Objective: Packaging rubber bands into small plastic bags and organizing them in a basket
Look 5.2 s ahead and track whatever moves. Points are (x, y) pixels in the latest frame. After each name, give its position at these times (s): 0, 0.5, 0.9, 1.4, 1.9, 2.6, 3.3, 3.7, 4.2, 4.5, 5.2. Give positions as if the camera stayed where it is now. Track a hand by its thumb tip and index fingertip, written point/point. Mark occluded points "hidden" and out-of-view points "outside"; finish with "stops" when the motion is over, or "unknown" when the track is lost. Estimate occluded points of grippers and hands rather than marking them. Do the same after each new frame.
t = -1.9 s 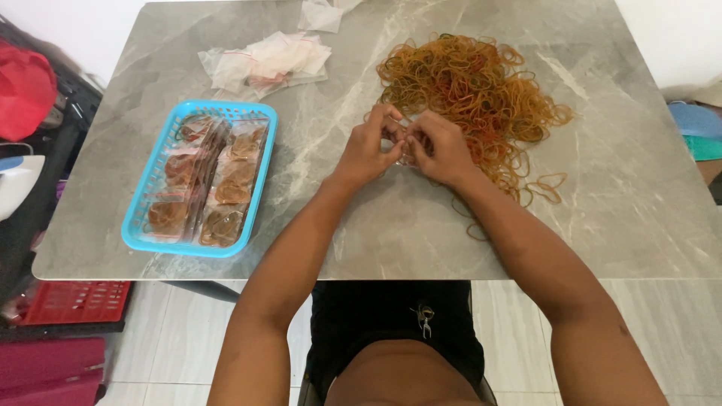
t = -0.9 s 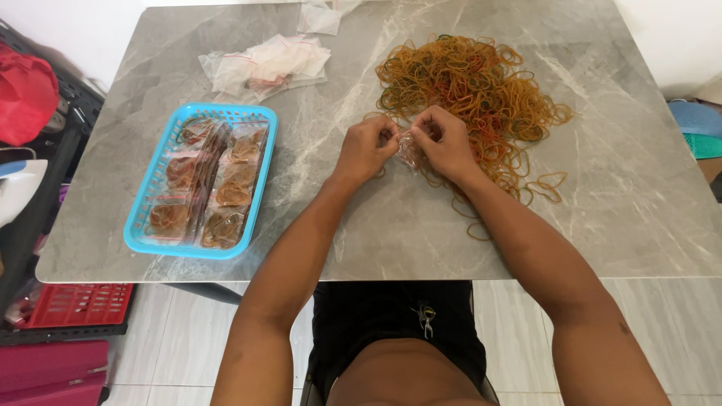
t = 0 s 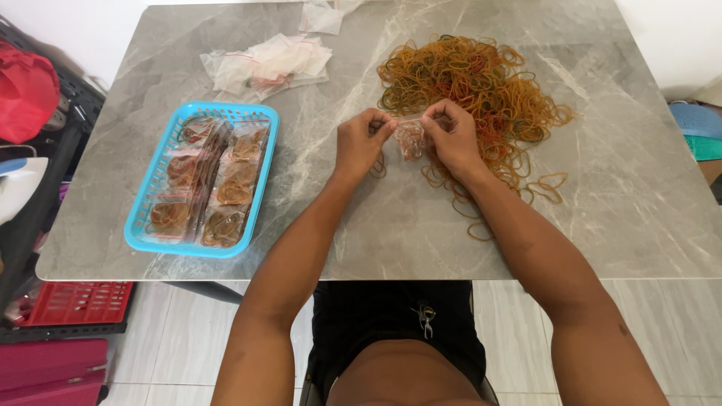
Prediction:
small clear zip bag of rubber bands: (410, 138) (409, 134) (407, 133) (398, 128) (399, 127) (399, 121) (398, 115) (399, 114) (403, 117) stops
left hand: (394, 124)/(391, 122) (391, 124)/(388, 122) (392, 123)/(388, 117) (380, 120)/(379, 120) (399, 136)/(388, 117) (391, 127)/(384, 113) (397, 136)/(382, 113) (396, 137)/(386, 115) (396, 139)/(394, 116) (402, 135)/(399, 122) (399, 127)/(397, 122)
right hand: (422, 118)/(423, 118) (426, 115)/(426, 115) (423, 116)/(424, 115) (412, 128)/(413, 118) (412, 127)/(413, 118) (413, 130)/(415, 121) (412, 140)/(412, 119) (414, 131)/(413, 123) (419, 125)/(418, 120) stops

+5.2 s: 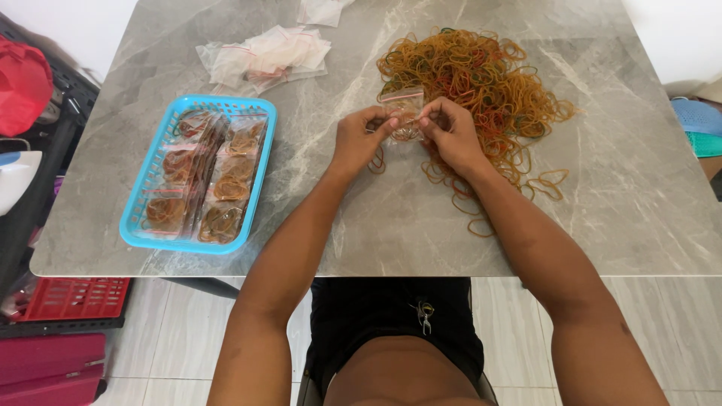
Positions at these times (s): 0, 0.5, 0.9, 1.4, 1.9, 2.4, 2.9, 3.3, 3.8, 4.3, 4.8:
small clear zip bag of rubber bands: (403, 115) (403, 112) (403, 109) (397, 101) (334, 86) (302, 106) (289, 133) (239, 163) (203, 185) (194, 204) (203, 202)
left hand: (399, 121)/(397, 117) (394, 120)/(392, 112) (392, 116)/(387, 108) (387, 112)/(368, 93) (327, 105)/(323, 87) (309, 148)/(280, 112) (306, 196)/(264, 153) (234, 222)/(209, 192) (204, 230)/(178, 212) (192, 207)/(168, 193) (219, 207)/(139, 174)
right hand: (419, 121)/(420, 116) (414, 125)/(417, 116) (416, 122)/(417, 114) (411, 115)/(423, 89) (360, 95)/(360, 87) (331, 109)/(333, 101) (319, 118)/(318, 114) (264, 133)/(261, 134) (224, 158)/(213, 156) (216, 190)/(197, 185) (221, 177)/(217, 172)

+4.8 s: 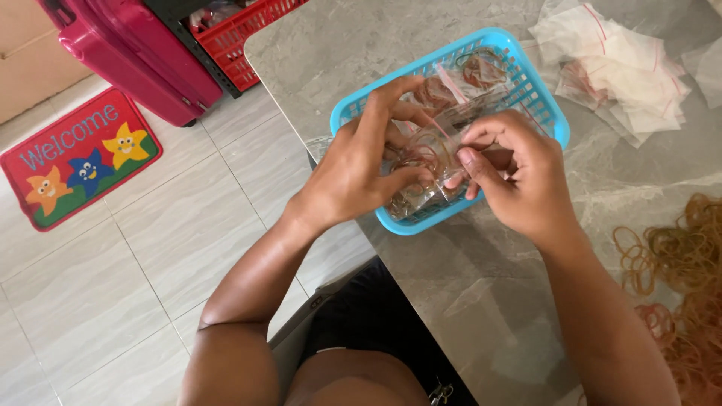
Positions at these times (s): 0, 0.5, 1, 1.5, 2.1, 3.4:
small clear zip bag of rubber bands: (426, 160) (421, 170) (422, 170) (413, 168) (424, 174) (412, 183)
left hand: (432, 178)/(420, 84) (404, 174)/(418, 119) (411, 186)/(411, 126) (389, 165)/(420, 161) (419, 176)/(430, 131) (393, 167)/(399, 173)
right hand: (464, 153)/(467, 147) (458, 178)/(445, 176) (463, 173)/(452, 156) (444, 166)/(438, 130) (447, 175)/(446, 147) (442, 175)/(439, 166)

